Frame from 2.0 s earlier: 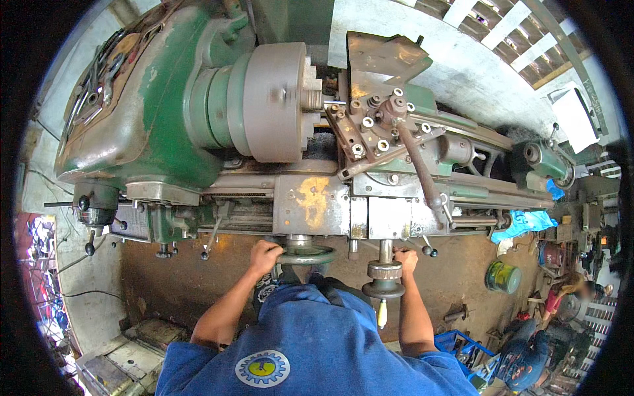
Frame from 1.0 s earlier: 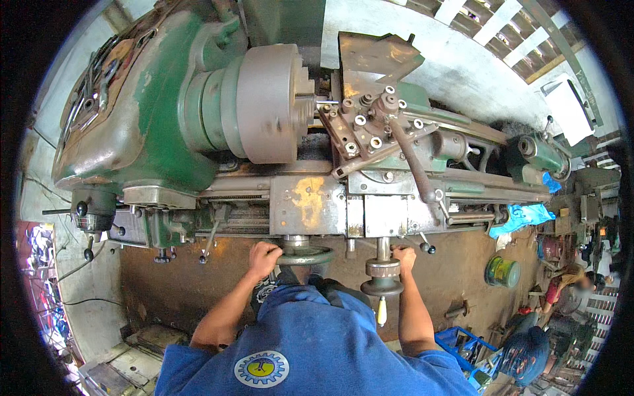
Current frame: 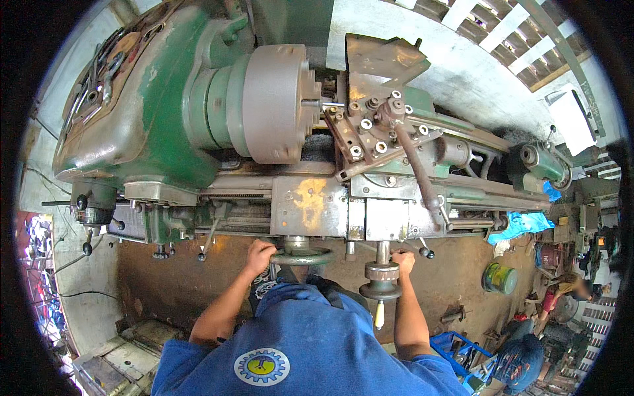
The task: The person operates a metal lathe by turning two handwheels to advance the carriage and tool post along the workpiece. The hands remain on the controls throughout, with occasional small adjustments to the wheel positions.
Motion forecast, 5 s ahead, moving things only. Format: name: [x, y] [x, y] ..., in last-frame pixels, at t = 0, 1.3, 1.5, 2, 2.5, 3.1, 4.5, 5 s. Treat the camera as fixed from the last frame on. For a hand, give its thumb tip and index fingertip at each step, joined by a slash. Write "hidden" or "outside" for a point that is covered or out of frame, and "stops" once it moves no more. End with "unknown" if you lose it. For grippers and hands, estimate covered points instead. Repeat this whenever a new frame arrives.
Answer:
left hand: [276, 249]/[274, 248] [278, 249]/[279, 268] [337, 271]/[328, 273] [329, 278]/[324, 276] [304, 262]/[306, 264] [278, 236]/[272, 249] [316, 253]/[296, 252] [299, 247]/[290, 247]
right hand: [391, 249]/[395, 253] [395, 271]/[393, 270] [400, 277]/[395, 276] [374, 306]/[401, 283] [380, 298]/[397, 282] [382, 294]/[392, 284] [383, 291]/[393, 280] [385, 288]/[391, 279]

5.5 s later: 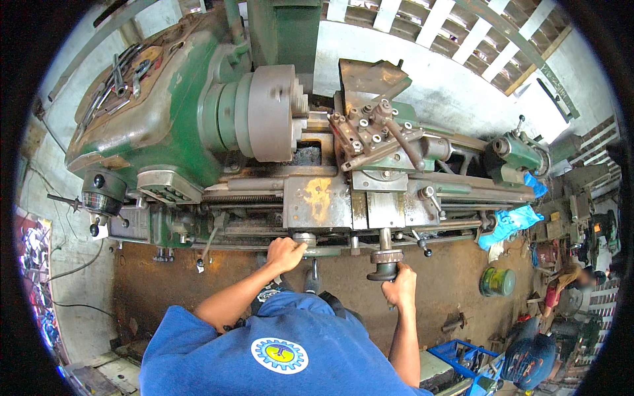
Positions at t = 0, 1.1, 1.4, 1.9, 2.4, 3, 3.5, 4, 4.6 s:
left hand: [304, 245]/[294, 253] [287, 244]/[283, 255] [287, 244]/[284, 253] [368, 261]/[362, 250] [398, 263]/[391, 261] [398, 262]/[385, 261] [365, 271]/[362, 253] [320, 251]/[306, 244] [319, 250]/[303, 244]
right hand: [390, 280]/[394, 270] [391, 279]/[394, 270] [391, 279]/[395, 270] [335, 312]/[347, 311] [338, 319]/[347, 319] [336, 313]/[354, 316] [414, 261]/[412, 267] [392, 250]/[396, 250] [394, 255]/[394, 249]

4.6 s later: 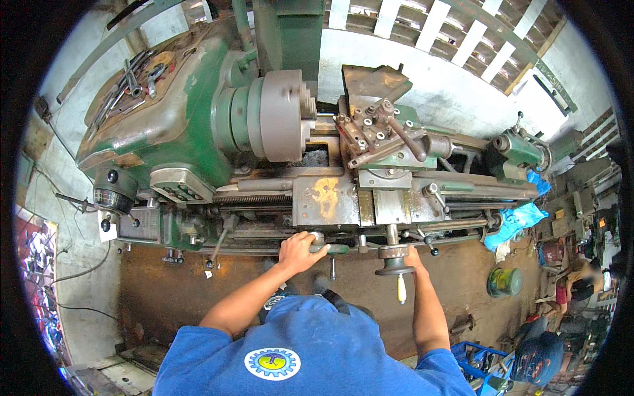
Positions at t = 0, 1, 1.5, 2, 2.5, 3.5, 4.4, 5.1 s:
left hand: [328, 249]/[312, 244] [326, 253]/[309, 248] [325, 250]/[308, 246] [326, 249]/[308, 246] [326, 249]/[309, 246] [326, 251]/[308, 247] [327, 257]/[309, 253] [329, 264]/[312, 254]
right hand: [401, 255]/[401, 250] [396, 257]/[399, 256] [398, 257]/[399, 254] [399, 258]/[400, 253] [398, 255]/[400, 251] [395, 254]/[396, 251] [393, 267]/[397, 259] [393, 268]/[396, 265]

